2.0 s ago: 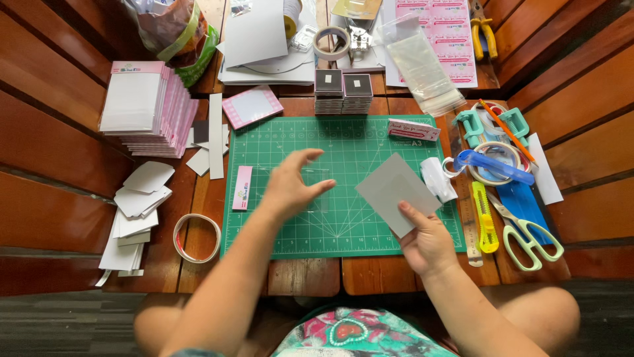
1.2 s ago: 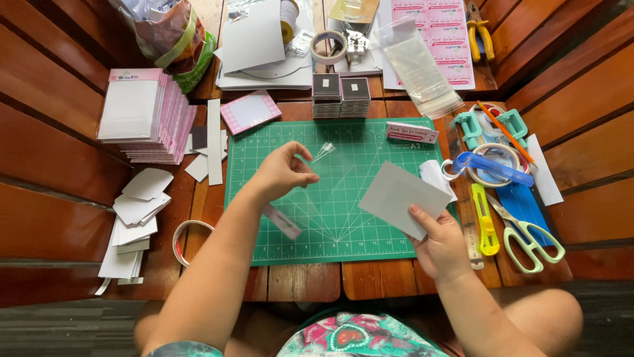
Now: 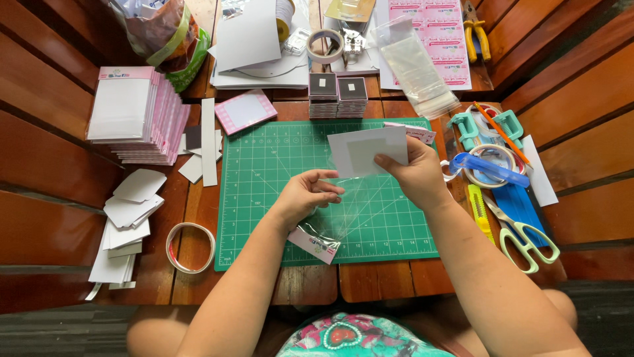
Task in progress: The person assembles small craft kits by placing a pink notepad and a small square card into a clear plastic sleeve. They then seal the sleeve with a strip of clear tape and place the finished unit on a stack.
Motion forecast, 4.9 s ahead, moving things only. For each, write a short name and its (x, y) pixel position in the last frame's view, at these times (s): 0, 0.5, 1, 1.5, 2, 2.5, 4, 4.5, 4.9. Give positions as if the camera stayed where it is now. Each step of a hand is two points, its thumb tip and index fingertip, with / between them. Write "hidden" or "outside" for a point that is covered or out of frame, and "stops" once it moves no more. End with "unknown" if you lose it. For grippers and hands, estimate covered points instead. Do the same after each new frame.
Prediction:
white rectangular card: (368, 152) (369, 163) (367, 165) (358, 171) (359, 174) (359, 178) (342, 209) (342, 203) (348, 193)
clear plastic sleeve with pink header: (335, 212) (335, 214) (334, 214) (328, 219) (330, 223) (343, 236) (341, 215) (340, 210) (346, 201)
left hand: (336, 199)/(338, 174) (337, 199)/(338, 176) (336, 199)/(337, 178) (329, 170)/(339, 172) (338, 165)/(347, 179) (340, 177)/(352, 185) (328, 164)/(346, 166) (335, 174)/(348, 174) (347, 207)/(345, 197)
right hand: (371, 158)/(379, 144) (377, 165)/(380, 139) (374, 163)/(374, 140) (365, 170)/(362, 150) (366, 173)/(361, 154) (366, 175)/(360, 146) (358, 181)/(349, 177) (358, 179)/(353, 169) (362, 170)/(363, 160)

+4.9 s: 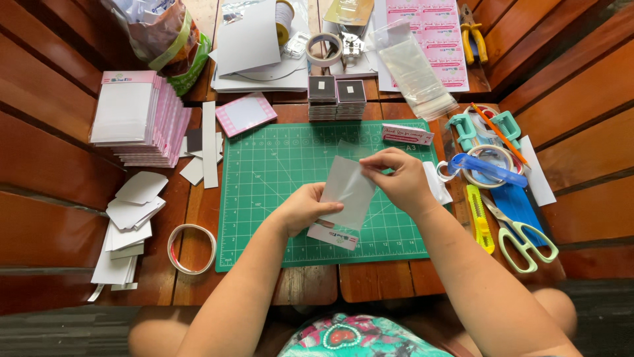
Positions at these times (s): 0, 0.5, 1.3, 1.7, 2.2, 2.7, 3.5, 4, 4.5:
white rectangular card: (348, 193) (349, 193) (347, 196) (346, 194) (353, 178) (351, 182) (351, 181) (345, 182) (343, 182)
clear plastic sleeve with pink header: (346, 201) (347, 201) (345, 206) (344, 204) (348, 186) (344, 189) (345, 188) (340, 185) (338, 185)
left hand: (347, 208)/(345, 198) (350, 208)/(348, 199) (347, 206)/(345, 197) (346, 203)/(344, 194) (319, 194)/(325, 177) (327, 199)/(326, 176) (327, 198)/(328, 182) (313, 190)/(313, 173) (310, 190)/(309, 173)
right hand: (362, 171)/(362, 161) (364, 167)/(360, 164) (357, 169)/(356, 162) (353, 173)/(354, 165) (378, 159)/(381, 157) (376, 162)/(381, 163) (376, 160)/(379, 159) (372, 173)/(375, 168) (372, 172)/(374, 169)

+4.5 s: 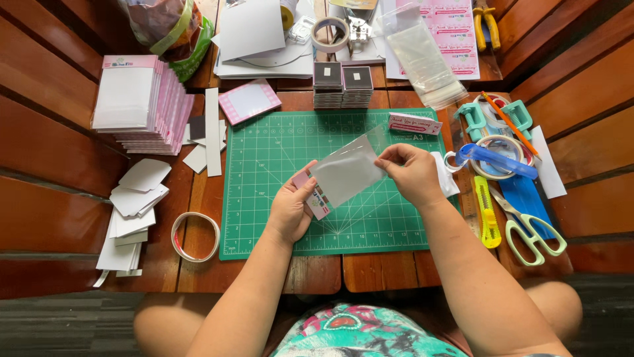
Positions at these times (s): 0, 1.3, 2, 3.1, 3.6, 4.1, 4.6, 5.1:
white rectangular card: (348, 172) (347, 173) (344, 174) (347, 173) (346, 176) (346, 175) (345, 175) (334, 179)
clear plastic sleeve with pink header: (343, 175) (343, 176) (340, 176) (342, 176) (342, 179) (342, 178) (341, 178) (330, 180)
left hand: (315, 180)/(314, 162) (314, 178)/(314, 161) (311, 176)/(311, 160) (320, 184)/(316, 162) (318, 185)/(314, 164) (318, 184)/(314, 164) (316, 184)/(313, 164) (300, 167)/(300, 167)
right hand: (378, 162)/(380, 158) (378, 161)/(379, 157) (377, 170)/(377, 159) (380, 172)/(379, 158) (381, 173)/(377, 162) (379, 171)/(379, 163) (378, 172)/(379, 165) (369, 187)/(370, 174)

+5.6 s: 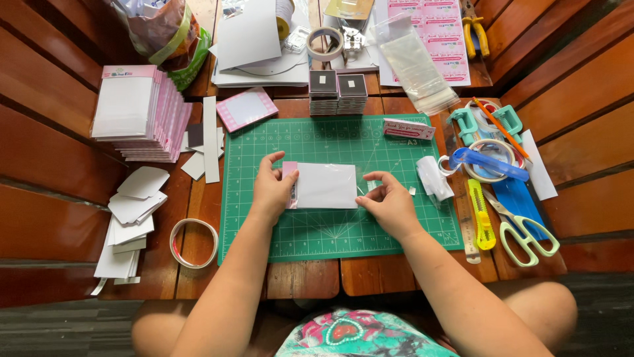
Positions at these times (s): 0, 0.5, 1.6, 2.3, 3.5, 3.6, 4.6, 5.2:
left hand: (299, 172)/(284, 155) (303, 169)/(294, 148) (325, 146)/(328, 131) (344, 203)/(355, 189) (345, 205)/(356, 190) (345, 206)/(356, 190) (344, 206)/(357, 190) (343, 205)/(354, 183)
right hand: (358, 200)/(364, 178) (357, 209)/(358, 197) (332, 236)/(330, 218) (354, 228)/(350, 225) (350, 225)/(351, 228) (351, 225)/(351, 228) (447, 181)/(446, 178) (446, 172)/(443, 166)

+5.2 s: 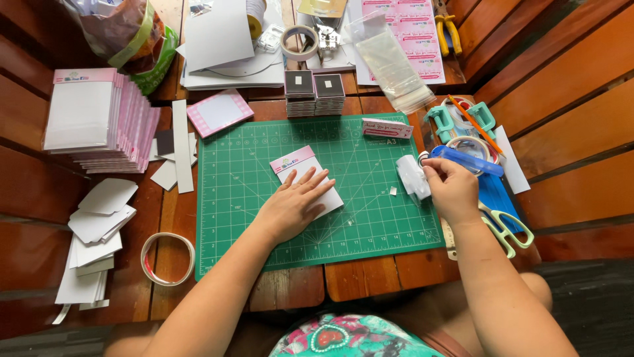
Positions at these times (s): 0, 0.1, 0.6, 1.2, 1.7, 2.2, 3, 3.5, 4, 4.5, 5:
left hand: (324, 208)/(334, 185) (323, 210)/(332, 186) (322, 212)/(332, 190) (318, 208)/(327, 189) (320, 208)/(325, 189) (310, 218)/(317, 196) (316, 228)/(314, 230) (311, 241)/(309, 225) (311, 231)/(315, 214) (309, 230)/(308, 223) (305, 224)/(301, 226)
right hand: (424, 170)/(421, 164) (423, 173)/(421, 167) (418, 180)/(411, 180) (438, 169)/(422, 160) (403, 218)/(433, 173) (426, 232)/(449, 202) (356, 226)/(348, 209) (331, 218)/(328, 220) (332, 219)/(328, 215) (335, 220)/(331, 216) (335, 218)/(333, 211)

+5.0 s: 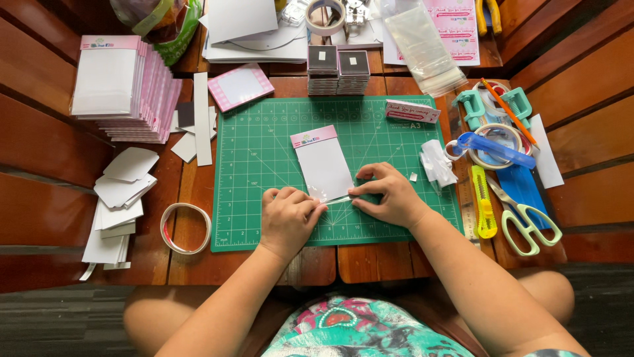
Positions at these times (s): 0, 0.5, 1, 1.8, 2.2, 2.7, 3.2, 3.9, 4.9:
white rectangular card: (325, 170) (325, 170) (325, 170) (325, 170) (325, 170) (325, 170) (325, 172) (326, 177) (327, 197)
clear plastic sleeve with pink header: (323, 165) (323, 163) (322, 164) (321, 165) (322, 165) (322, 165) (322, 166) (325, 171) (324, 192)
left hand: (322, 204)/(317, 206) (320, 198)/(308, 206) (318, 198)/(307, 206) (315, 198)/(304, 207) (313, 197)/(311, 196) (310, 210)/(318, 186) (302, 209)/(298, 181) (310, 211)/(303, 187) (318, 210)/(310, 193)
right hand: (353, 200)/(351, 193) (351, 189)/(355, 188) (350, 187)/(356, 187) (350, 186)/(358, 187) (351, 185)/(358, 185) (356, 185)/(346, 178) (336, 139)/(334, 127) (319, 147)/(323, 136) (330, 185)/(324, 177)

